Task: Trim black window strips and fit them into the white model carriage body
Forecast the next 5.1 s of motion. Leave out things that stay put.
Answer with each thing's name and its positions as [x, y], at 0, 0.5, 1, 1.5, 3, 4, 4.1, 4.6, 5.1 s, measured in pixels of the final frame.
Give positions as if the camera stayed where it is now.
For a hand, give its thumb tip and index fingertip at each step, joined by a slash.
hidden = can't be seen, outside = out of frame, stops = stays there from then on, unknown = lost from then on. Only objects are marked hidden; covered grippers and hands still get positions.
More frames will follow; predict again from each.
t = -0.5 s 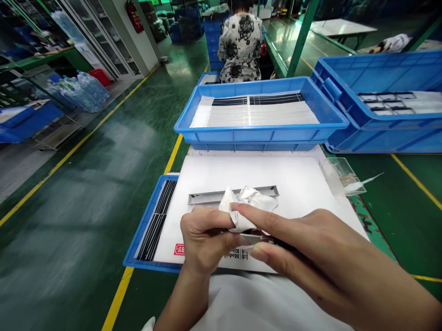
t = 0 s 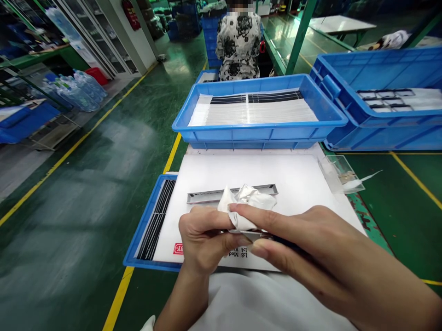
white cloth: [245, 202] [248, 203] [251, 203] [249, 204] [249, 205] [248, 205] [249, 205] [250, 207] [253, 207]
blue-handled utility knife: [269, 237] [275, 242] stops
left hand: [260, 256]/[255, 229] [261, 247]/[262, 231] [266, 253]/[264, 230] [262, 254]/[263, 232] [264, 242]/[258, 242] [264, 247]/[263, 233] [264, 247]/[262, 233] [265, 254]/[263, 239] [265, 252]/[263, 228]
right hand: [259, 236]/[228, 215] [258, 245]/[231, 215] [263, 240]/[234, 215] [264, 247]/[233, 220] [261, 243]/[233, 215] [261, 243]/[232, 217] [261, 241]/[232, 214] [260, 246]/[232, 218] [264, 243]/[235, 216]

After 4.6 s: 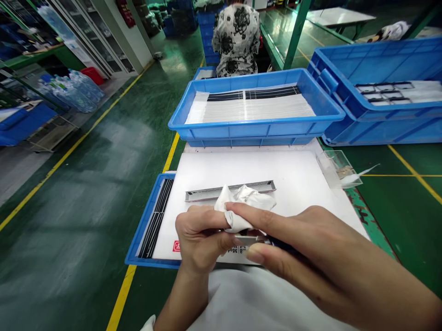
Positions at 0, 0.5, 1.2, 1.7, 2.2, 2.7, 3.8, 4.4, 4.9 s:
blue-handled utility knife: [268, 240] [271, 238] [272, 241] [271, 239] [271, 237] [269, 238] [270, 235] [262, 232] [265, 233]
left hand: [257, 249]/[256, 234] [257, 246]/[255, 223] [259, 247]/[260, 236] [256, 244]/[258, 228] [253, 247]/[253, 224] [252, 248]/[252, 226] [254, 245]/[253, 228] [249, 243]/[251, 229] [253, 241]/[254, 228]

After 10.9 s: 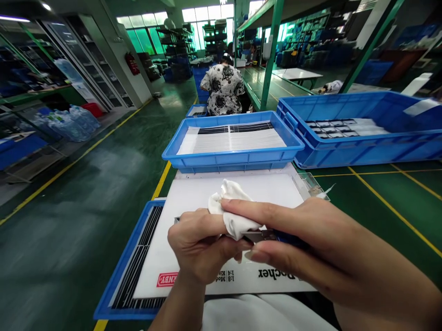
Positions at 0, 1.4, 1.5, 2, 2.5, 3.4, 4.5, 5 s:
white cloth: [235, 211] [218, 208] [217, 208] [216, 211] [219, 210] [251, 212] hidden [232, 181]
blue-handled utility knife: [275, 236] [247, 232] [246, 231] [245, 232] [247, 232] [287, 216] hidden hidden
black window strip: hidden hidden hidden hidden hidden [230, 232] hidden [237, 207]
left hand: [256, 251]/[255, 233] [234, 243]/[234, 226] [235, 241]/[234, 228] [236, 242]/[236, 238] [237, 241]/[236, 236] [231, 185]/[250, 205] unknown
right hand: [249, 250]/[220, 213] [230, 243]/[206, 217] [231, 245]/[207, 218] [230, 244]/[207, 214] [229, 245]/[206, 214] [272, 183]/[237, 173] unknown

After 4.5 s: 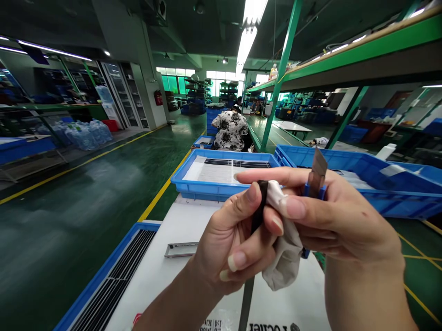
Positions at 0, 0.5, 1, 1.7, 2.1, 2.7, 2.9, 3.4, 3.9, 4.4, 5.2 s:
white cloth: [285, 244] [251, 210] [256, 243] [240, 231] [261, 245] [261, 251] [260, 247] [259, 251] [260, 247] [255, 231] [246, 239]
blue-handled utility knife: [314, 191] [298, 224] [288, 243] [287, 243] [287, 248] [288, 232] [283, 252] [286, 261] [287, 256] [284, 258] [285, 248]
black window strip: [253, 256] [253, 228] [238, 258] [248, 245] [251, 252] [253, 254] [253, 254] [250, 262] [244, 261] [248, 252] [247, 251]
left hand: [258, 185]/[273, 234] [261, 230]/[266, 227] [240, 237]/[257, 260] [267, 261]/[269, 242] [262, 265]/[268, 247] [263, 265]/[267, 260] [263, 267]/[269, 257] [264, 272]/[264, 274] [259, 269]/[269, 262] [265, 255]/[259, 264] [251, 261]/[257, 240]
right hand: [270, 200]/[247, 178] [269, 223]/[243, 195] [260, 262]/[247, 222] [256, 243]/[251, 231] [262, 257]/[253, 243] [264, 235]/[253, 224] [270, 256]/[250, 229] [268, 270]/[246, 236] [269, 262]/[250, 235] [254, 262]/[251, 248] [252, 255]/[259, 241]

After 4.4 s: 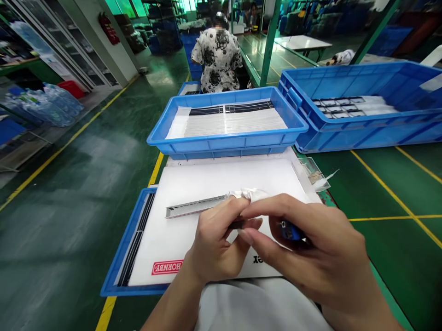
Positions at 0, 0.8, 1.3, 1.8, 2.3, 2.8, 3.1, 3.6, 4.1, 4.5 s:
white cloth: [247, 195] [234, 209] [234, 212] [230, 218] [225, 216] [225, 217] [226, 220] [228, 218] [230, 218] [232, 219]
blue-handled utility knife: [290, 231] [294, 223] [276, 232] [266, 231] [260, 227] [257, 228] [260, 231] [261, 230] [263, 230] [265, 232]
black window strip: [237, 224] [234, 226] [230, 230] [225, 234] [220, 231] hidden hidden hidden hidden hidden
left hand: [261, 226]/[254, 235] [242, 235]/[248, 212] [242, 233]/[251, 218] [244, 242]/[248, 220] [238, 238]/[240, 216] [236, 239]/[238, 219] [236, 241]/[239, 220] [238, 241]/[243, 220] [239, 241]/[245, 225] [240, 243]/[247, 225]
right hand: [246, 237]/[240, 223] [241, 234]/[251, 216] [247, 248]/[228, 203] [237, 246]/[217, 205] [235, 242]/[215, 211] [232, 240]/[212, 215] [232, 241]/[212, 216] [235, 244]/[213, 222] [235, 244]/[214, 217] [237, 246]/[213, 218]

